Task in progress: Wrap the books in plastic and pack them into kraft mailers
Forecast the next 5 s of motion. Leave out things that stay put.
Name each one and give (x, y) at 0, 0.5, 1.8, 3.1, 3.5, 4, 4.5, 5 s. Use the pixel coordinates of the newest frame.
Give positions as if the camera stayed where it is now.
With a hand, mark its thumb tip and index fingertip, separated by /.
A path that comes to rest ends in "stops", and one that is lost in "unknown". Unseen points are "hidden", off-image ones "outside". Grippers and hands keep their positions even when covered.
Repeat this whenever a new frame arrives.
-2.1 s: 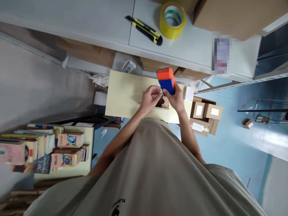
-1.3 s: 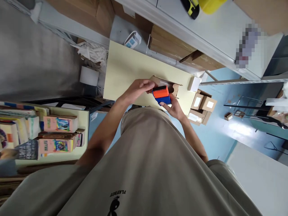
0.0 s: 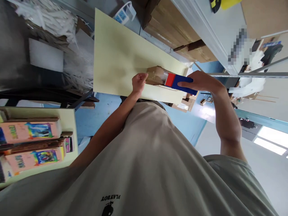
orange and blue tape dispenser: (180, 83) (177, 79) (172, 79) (174, 85) (187, 89) (178, 87) (181, 89) (213, 64)
small brown cardboard box: (161, 77) (161, 77) (163, 80) (162, 81) (165, 81) (169, 83) (175, 84) (181, 85)
left hand: (150, 70)/(145, 76) (152, 71)/(149, 76) (162, 80)/(159, 74) (156, 75)/(154, 81) (159, 74)/(153, 82) (166, 74)/(157, 83) unknown
right hand: (176, 85)/(187, 88) (169, 81)/(181, 80) (165, 81)/(176, 76) (174, 86)/(175, 83) (185, 90)/(188, 91) (176, 87)/(178, 87) (181, 89)/(181, 90) (213, 70)/(210, 70)

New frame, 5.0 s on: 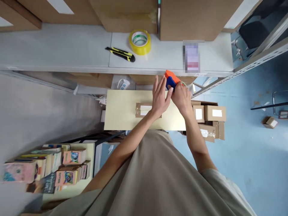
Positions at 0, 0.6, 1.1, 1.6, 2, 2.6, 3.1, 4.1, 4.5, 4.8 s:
orange and blue tape dispenser: (172, 80) (166, 49) (169, 57) stops
small brown cardboard box: (147, 110) (147, 110) (150, 110) (148, 111) (150, 104) (151, 106) stops
white adhesive label: hidden hidden hidden hidden hidden hidden (181, 97) (181, 96) (181, 90) (181, 90)
left hand: (170, 90)/(168, 75) (157, 89)/(154, 78) (145, 110)/(141, 112) (139, 110)/(139, 113) (138, 112)/(140, 109) (140, 122)/(143, 117) (139, 110)/(137, 104) (171, 105)/(172, 102) (183, 100)/(182, 97) (182, 102)/(181, 100)
right hand: (171, 86)/(176, 86) (168, 60)/(170, 50) (154, 109)/(162, 107) unknown

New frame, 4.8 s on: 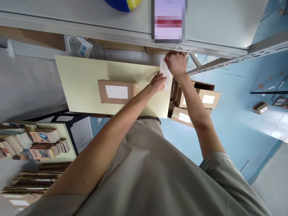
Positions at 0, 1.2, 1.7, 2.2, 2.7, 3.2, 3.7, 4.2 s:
white adhesive label: (165, 69) (165, 64) (164, 66) (199, 60) (146, 92) (123, 100) (52, 100) outside
left hand: (167, 85)/(167, 82) (166, 85)/(166, 79) (167, 87)/(166, 82) (167, 88)/(165, 84) (139, 86)/(145, 91) (115, 110)/(125, 107) (55, 118)/(72, 116) (15, 116)/(32, 115)
right hand: (162, 54)/(166, 60) (168, 53)/(166, 55) (166, 57)/(165, 60) (192, 47)/(181, 56) (149, 105)/(145, 105) (129, 113)/(126, 111) (61, 117)/(65, 108) outside/(24, 105)

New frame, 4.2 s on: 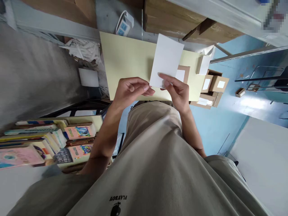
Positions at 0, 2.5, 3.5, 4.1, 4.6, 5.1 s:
white adhesive label: (166, 62) (158, 87) (176, 82) (174, 86) (171, 75) (170, 74)
left hand: (152, 84)/(149, 87) (109, 52)/(98, 50) (176, 77)/(168, 81) (170, 81)/(163, 84) (167, 66)/(161, 72) (167, 66)/(162, 72)
right hand: (165, 82)/(155, 74) (167, 87)/(167, 92) (187, 81)/(184, 84) (182, 83)/(181, 87) (179, 75)/(177, 77) (179, 74)/(176, 76)

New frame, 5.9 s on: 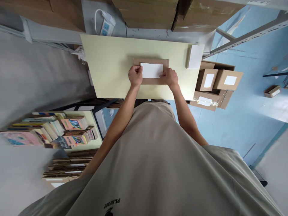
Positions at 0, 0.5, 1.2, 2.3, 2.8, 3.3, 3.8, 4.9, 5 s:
small brown cardboard box: (151, 71) (151, 71) (151, 71) (151, 71) (152, 74) (151, 77) (149, 92) (235, 82) (232, 86)
left hand: (144, 62)/(141, 69) (144, 63)/(141, 69) (144, 65)/(141, 69) (143, 76)/(139, 70) (142, 80)/(139, 74) (136, 90)/(139, 84) (138, 88)/(137, 88) (222, 98)/(224, 96) (217, 100)/(217, 99)

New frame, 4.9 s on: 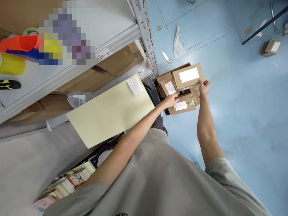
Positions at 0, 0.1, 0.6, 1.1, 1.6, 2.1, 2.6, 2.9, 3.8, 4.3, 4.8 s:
pink paperback book: (44, 205) (44, 205) (44, 205) (44, 205) (44, 205) (44, 205) (46, 206) (52, 205) (53, 187) (44, 161) (34, 147)
left hand: (178, 100)/(181, 96) (174, 104)/(177, 103) (141, 115)/(143, 113) (72, 169)/(82, 158) (65, 215)/(74, 202) outside/(67, 208) (50, 205)/(58, 200) (61, 204)/(67, 199) (61, 195)/(67, 183) (46, 174)/(60, 159) (57, 160)/(59, 152)
right hand: (203, 80)/(201, 81) (199, 82)/(199, 82) (168, 90)/(170, 87) (76, 143)/(83, 133) (49, 200)/(58, 185) (41, 215)/(56, 198) (58, 200)/(59, 194) (49, 203)/(55, 197) (56, 190)/(67, 172) (50, 166)/(58, 150) (41, 158)/(56, 146)

